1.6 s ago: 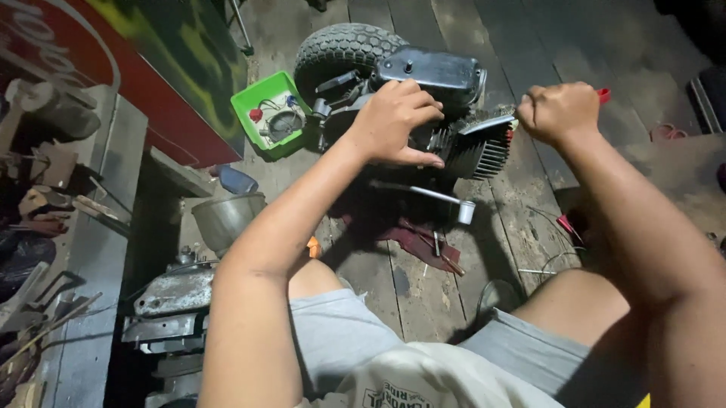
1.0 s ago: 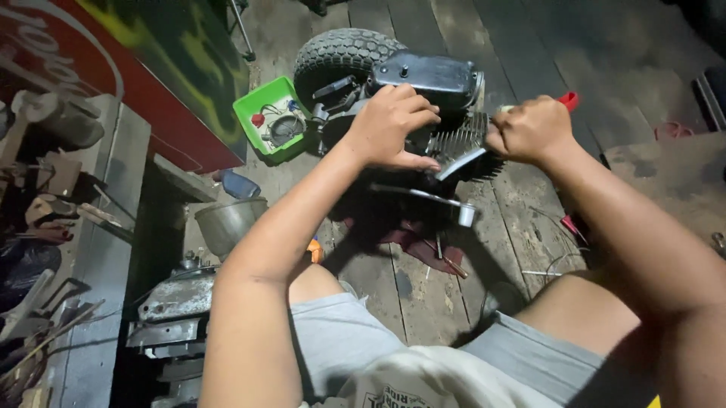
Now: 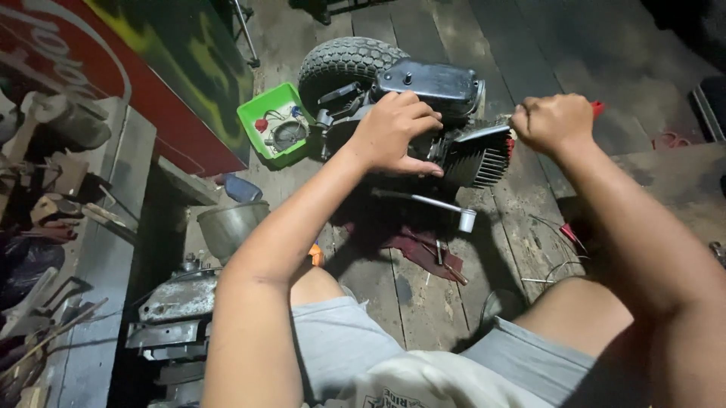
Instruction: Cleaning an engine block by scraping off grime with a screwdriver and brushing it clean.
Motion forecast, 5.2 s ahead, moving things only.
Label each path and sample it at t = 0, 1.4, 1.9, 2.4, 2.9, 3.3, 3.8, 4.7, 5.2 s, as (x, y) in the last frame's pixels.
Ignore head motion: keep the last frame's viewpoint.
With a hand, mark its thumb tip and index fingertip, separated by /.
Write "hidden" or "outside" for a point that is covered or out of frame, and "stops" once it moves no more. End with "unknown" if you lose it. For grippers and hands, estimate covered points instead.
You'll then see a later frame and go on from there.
wire brush with red handle: (509, 126) (500, 136) (487, 143) (473, 150) (484, 138) (494, 126) (504, 126) (473, 142) (469, 144)
right hand: (517, 117)/(528, 119) (514, 117)/(522, 121) (497, 125)/(508, 129) (482, 128)/(491, 129) (493, 119)/(503, 120) (505, 114)/(511, 115) (518, 103)/(530, 117) (480, 125)/(494, 127) (477, 127)/(488, 126)

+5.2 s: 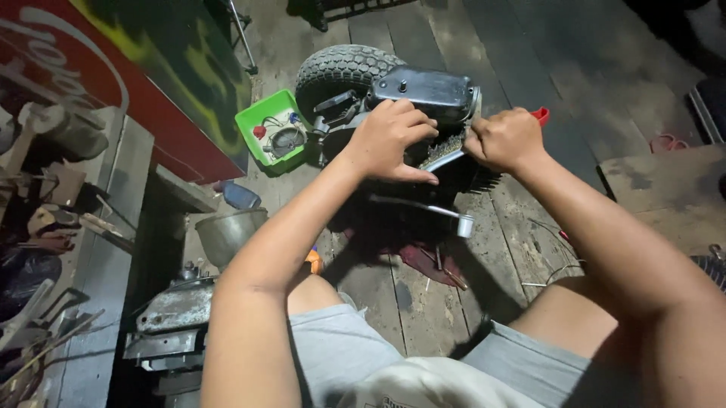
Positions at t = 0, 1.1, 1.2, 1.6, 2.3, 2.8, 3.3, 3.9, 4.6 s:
wire brush with red handle: (466, 148) (486, 138) (482, 145) (474, 152) (483, 144) (488, 145) (488, 137) stops
right hand: (473, 131)/(484, 130) (491, 122)/(508, 126) (487, 127)/(504, 129) (480, 129)/(495, 132) (489, 127)/(506, 131) (494, 128)/(510, 133) (496, 122)/(512, 128) stops

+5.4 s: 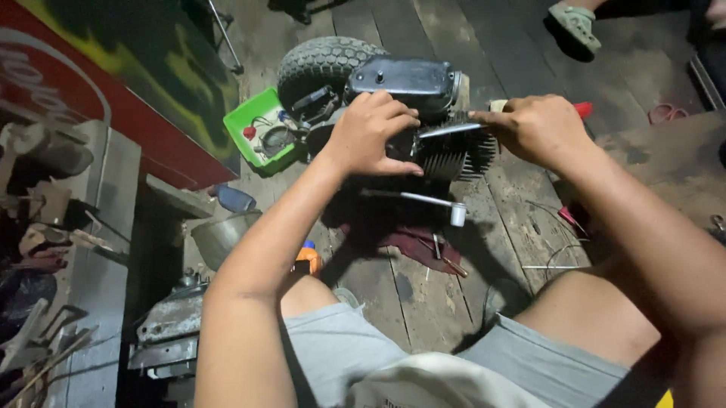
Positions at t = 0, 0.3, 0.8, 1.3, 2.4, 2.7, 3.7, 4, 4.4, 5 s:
wire brush with red handle: (481, 125) (478, 127) (463, 136) (463, 126) (459, 124) (453, 140) (466, 129) (459, 141) (458, 143) (483, 121)
right hand: (497, 128)/(482, 113) (490, 129)/(482, 121) (473, 137)/(462, 128) (473, 129)/(457, 121) (469, 134)/(451, 122) (465, 140)/(449, 129) (468, 135)/(459, 122) (464, 147)/(462, 127) (465, 147)/(471, 135) (477, 130)/(496, 122)

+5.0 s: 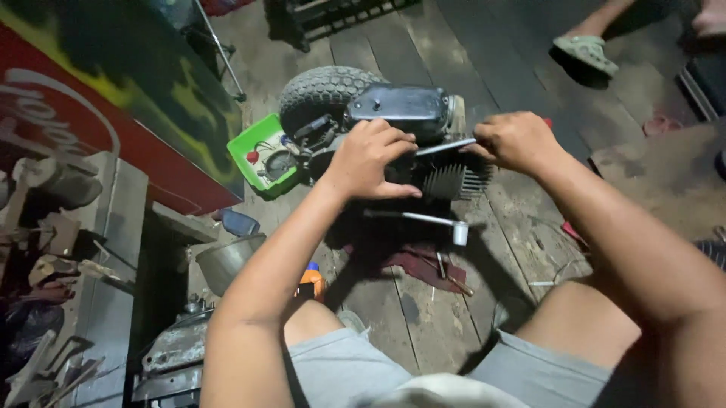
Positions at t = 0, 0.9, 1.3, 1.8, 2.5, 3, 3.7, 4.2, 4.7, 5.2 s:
wire brush with red handle: (473, 141) (467, 155) (471, 147) (472, 141) (471, 145) (460, 151) (470, 140) (464, 149) (471, 140) (467, 152)
right hand: (468, 149)/(486, 141) (462, 157)/(480, 150) (466, 152)/(483, 144) (465, 147)/(482, 141) (462, 151)/(482, 146) (453, 153)/(473, 148) (466, 146)/(480, 141) (462, 151)/(479, 144) (465, 145)/(484, 140) (464, 152)/(480, 146)

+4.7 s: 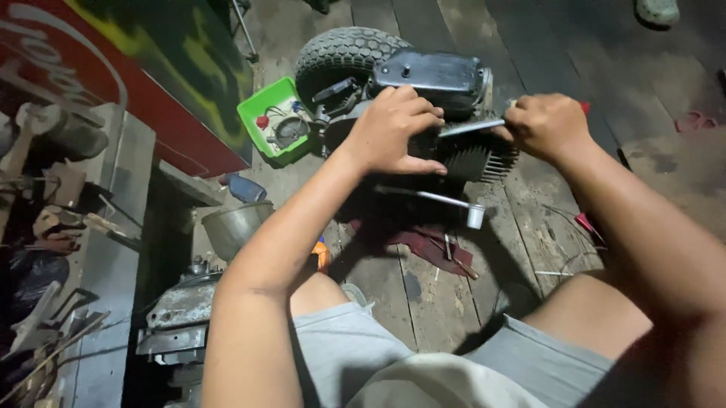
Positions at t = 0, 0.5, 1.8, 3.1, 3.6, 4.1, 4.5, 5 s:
wire brush with red handle: (503, 121) (496, 135) (497, 133) (494, 136) (498, 121) (493, 136) (499, 124) (493, 135)
right hand: (496, 126)/(516, 124) (493, 134)/(511, 129) (484, 140)/(511, 129) (488, 138)/(512, 129) (488, 129)/(516, 122) (483, 144)/(509, 133) (484, 136)/(511, 127) (485, 142)/(509, 130)

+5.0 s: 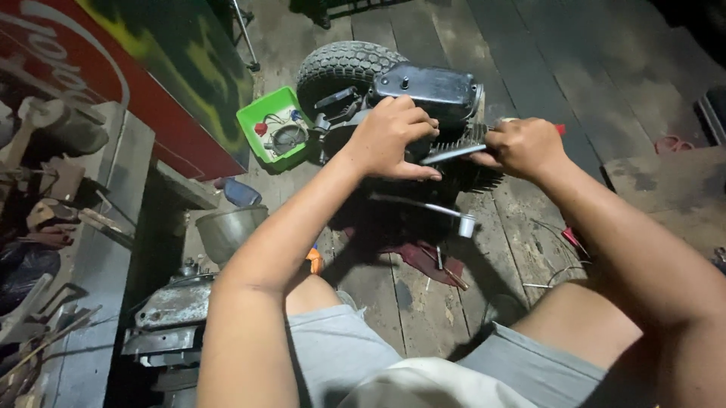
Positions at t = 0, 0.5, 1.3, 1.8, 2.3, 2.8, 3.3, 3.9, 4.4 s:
wire brush with red handle: (484, 146) (494, 143) (482, 144) (477, 163) (488, 149) (485, 164) (486, 165) (488, 151) (486, 157)
right hand: (477, 153)/(499, 142) (482, 151)/(505, 138) (474, 146)/(505, 131) (464, 160)/(494, 134) (476, 149)/(511, 124) (474, 168)/(502, 138) (482, 176)/(511, 139) (487, 163)/(509, 123) (479, 163)/(508, 132)

